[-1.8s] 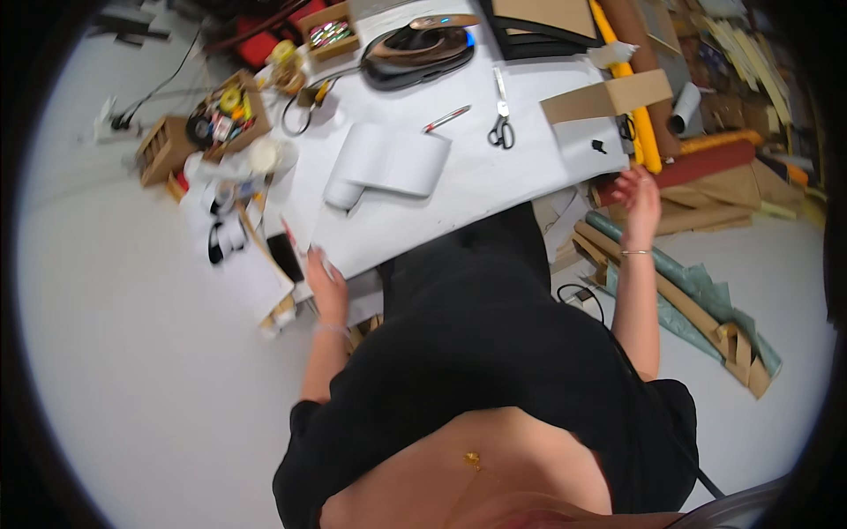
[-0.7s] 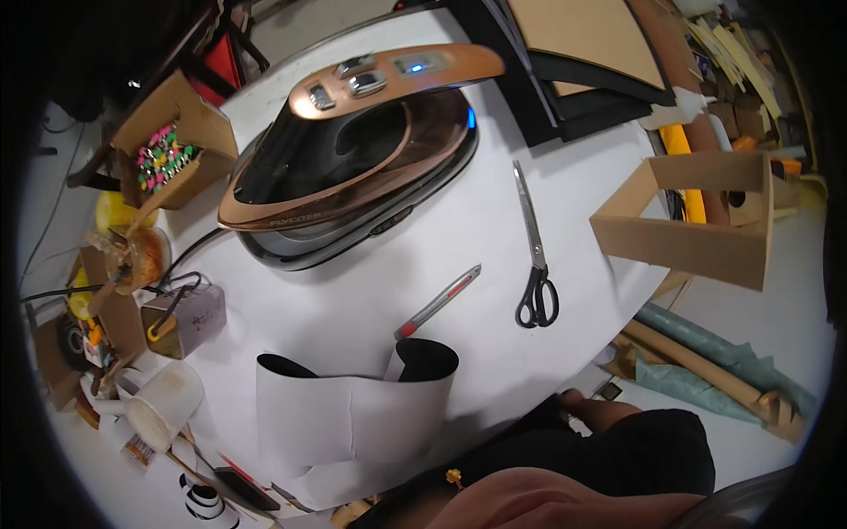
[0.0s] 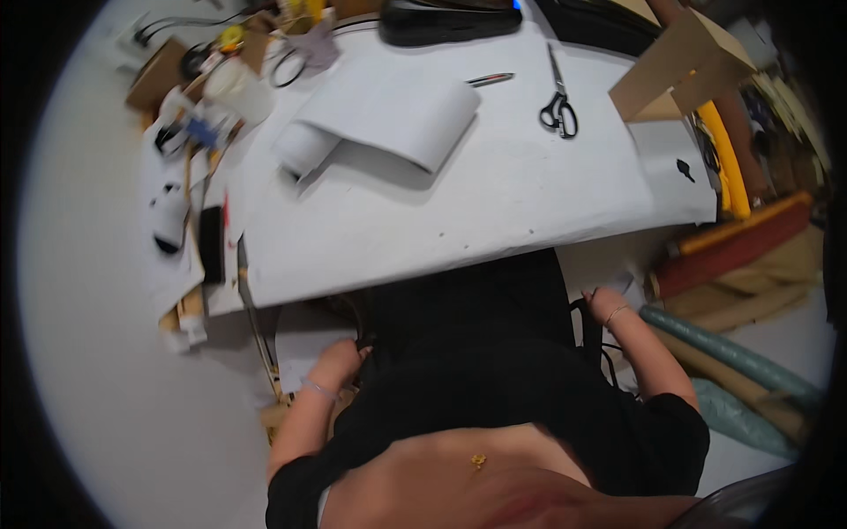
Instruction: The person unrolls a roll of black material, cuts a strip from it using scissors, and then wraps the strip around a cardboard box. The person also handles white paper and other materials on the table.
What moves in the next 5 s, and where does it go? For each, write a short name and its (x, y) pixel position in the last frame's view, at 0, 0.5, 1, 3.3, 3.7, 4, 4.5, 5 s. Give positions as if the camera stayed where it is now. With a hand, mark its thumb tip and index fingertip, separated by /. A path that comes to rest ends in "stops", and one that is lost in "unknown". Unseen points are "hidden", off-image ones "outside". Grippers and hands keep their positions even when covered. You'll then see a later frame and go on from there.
black fabric strip with white backing: (384, 119) (376, 110) (538, 174) (217, 373) (410, 313) (437, 324) (326, 230) (267, 384)
left hand: (367, 348)/(353, 349) (328, 148)/(284, 115) (314, 253)/(306, 225) unknown
right hand: (582, 288)/(592, 297) (420, 87)/(446, 54) (612, 54)/(575, 41) (465, 204)/(465, 201) (482, 376)/(481, 364) (516, 284)/(503, 289) (439, 292)/(426, 268) (499, 282)/(493, 274)

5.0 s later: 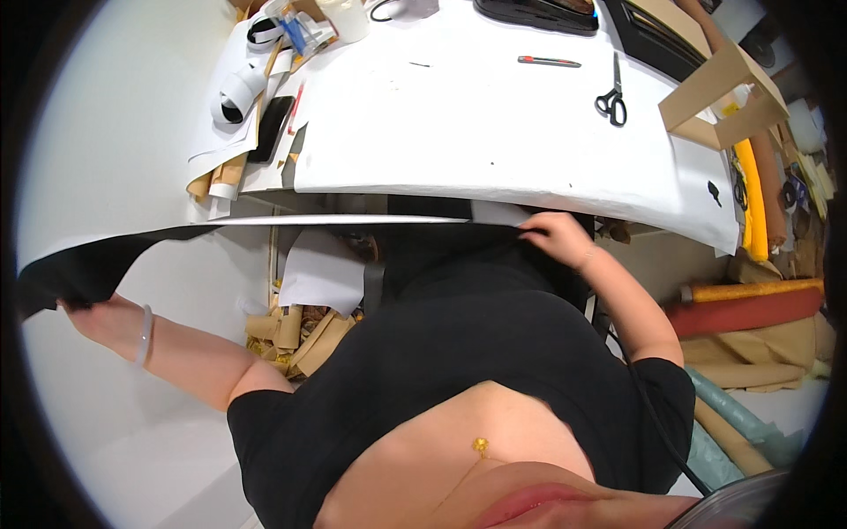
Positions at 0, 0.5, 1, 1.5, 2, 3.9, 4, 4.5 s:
black fabric strip with white backing: (291, 225) (521, 162) (605, 265) (564, 181) (636, 330) (334, 221) (337, 221) (311, 230)
open cardboard box frame: (721, 95) (721, 95) (721, 95) (721, 95) (721, 95) hidden (648, 50) (442, 70)
left hand: (60, 302)/(56, 279) (430, 223)/(433, 220) (503, 290)/(493, 205) (445, 234)/(463, 216) (521, 199)/(520, 192) (287, 230)/(309, 183) (289, 226)/(314, 180) (268, 219)/(300, 189)

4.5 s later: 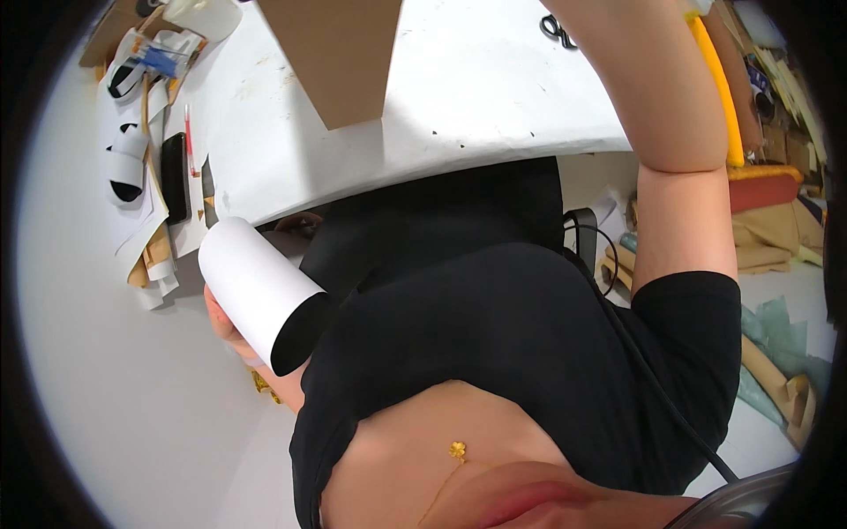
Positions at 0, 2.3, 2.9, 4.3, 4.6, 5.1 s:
black fabric strip with white backing: (262, 291) (301, 238) (313, 203) (571, 51) (561, 136) (608, 202)
open cardboard box frame: (337, 46) outside stops
left hand: (216, 309)/(230, 249) (247, 266)/(255, 206) (264, 252)/(270, 177) (509, 72)/(499, 14) (416, 180)/(430, 112) (408, 177)/(416, 157)

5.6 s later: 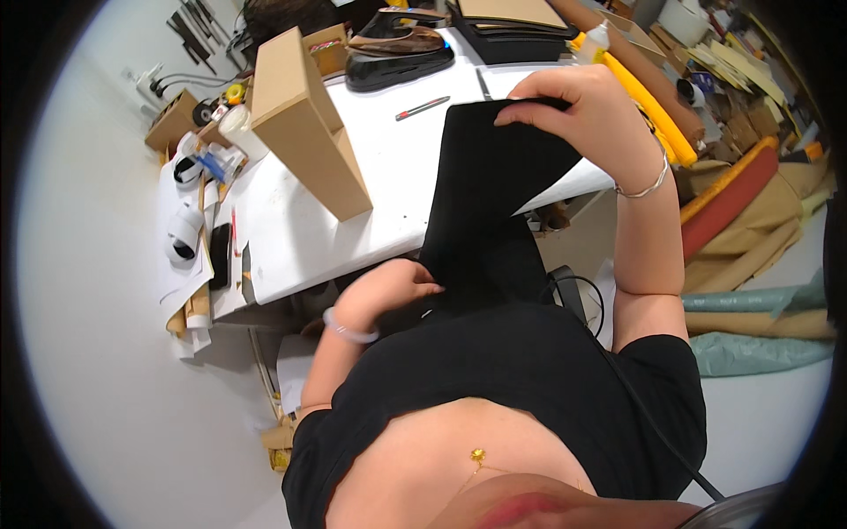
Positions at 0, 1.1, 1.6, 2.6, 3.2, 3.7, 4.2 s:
black fabric strip with white backing: (487, 172) (381, 170) (388, 168) (446, 216) (458, 191) (452, 197) (454, 202)
black-handled scissors: (484, 87) (484, 87) (484, 87) (492, 102) (563, 170) (547, 209) (535, 202)
left hand: (434, 290)/(425, 285) (339, 153)/(353, 150) (355, 157)/(365, 154) (424, 201)/(425, 212) (451, 171)/(437, 165) (441, 173)/(431, 166) (440, 179)/(432, 166)
right hand: (517, 110)/(519, 103) (431, 115)/(422, 114) (433, 123)/(437, 121) (481, 120)/(506, 128) (576, 196)/(571, 194) (585, 252)/(576, 243) (578, 243)/(571, 236)

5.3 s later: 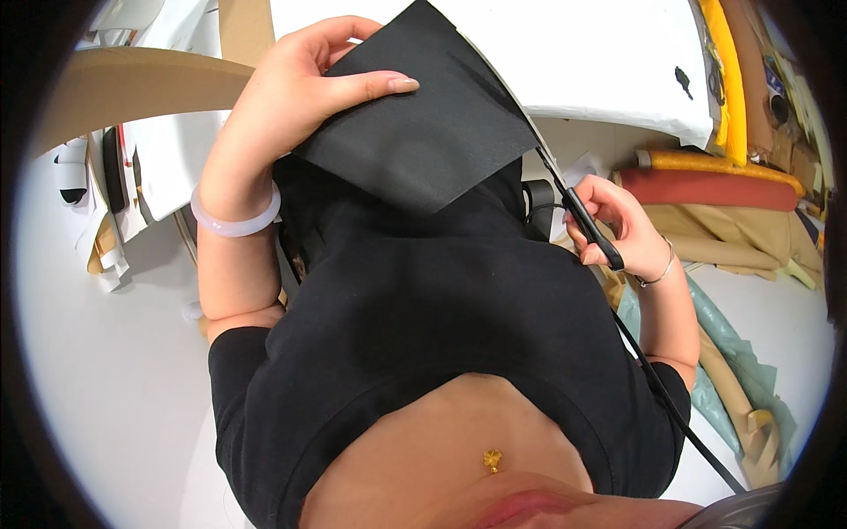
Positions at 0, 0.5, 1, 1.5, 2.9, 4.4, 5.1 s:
black fabric strip with white backing: (423, 116) (427, 122) (433, 136) (450, 139) (422, 116) (395, 59) (348, 76)
black-handled scissors: (545, 156) (549, 157) (547, 163) (554, 156) (697, 168) (634, 54) (634, 54)
left hand: (396, 85)/(397, 49) (402, 86)/(403, 52) (409, 108)/(413, 68) (423, 113)/(428, 73) (407, 84)/(401, 58) (352, 29)/(356, 19) (242, 70)/(272, 66)
right hand: (571, 264)/(579, 220) (570, 257)/(575, 216) (566, 257)/(570, 209) (559, 244)/(564, 201) (706, 169)/(677, 156) (542, 24)/outside (480, 32)/(471, 23)

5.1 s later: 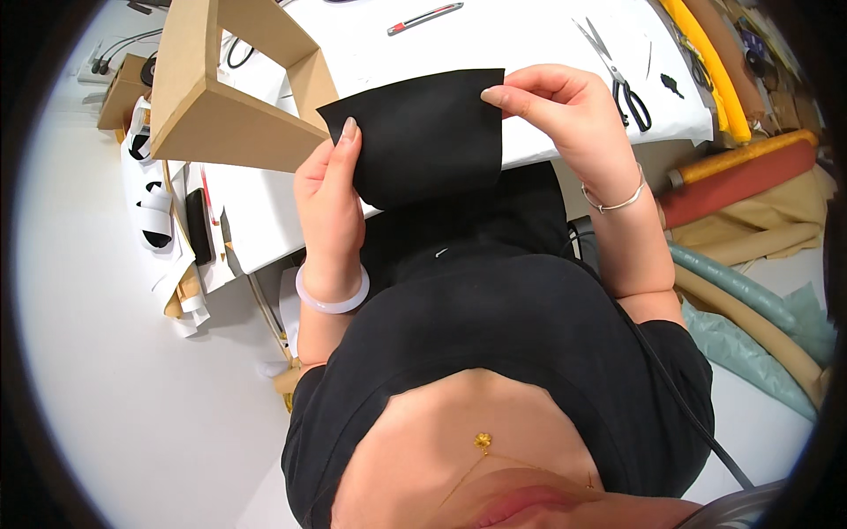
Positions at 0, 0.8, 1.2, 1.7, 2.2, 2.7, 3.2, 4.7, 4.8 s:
black fabric strip with white backing: (423, 139) (402, 168) (401, 170) (405, 180) (411, 186) (414, 183) (413, 186) (418, 183) (419, 182)
left hand: (345, 137)/(366, 136) (372, 159)/(374, 148) (371, 182)/(372, 164) (375, 198)/(368, 176) (380, 200)/(375, 177) stops
right hand: (498, 98)/(491, 93) (472, 146)/(464, 133) (469, 138)/(473, 127) (467, 134)/(456, 121) (465, 149)/(454, 133) (464, 158)/(456, 129) (471, 159)/(463, 146) (464, 157)/(457, 133) (463, 152)/(456, 122)

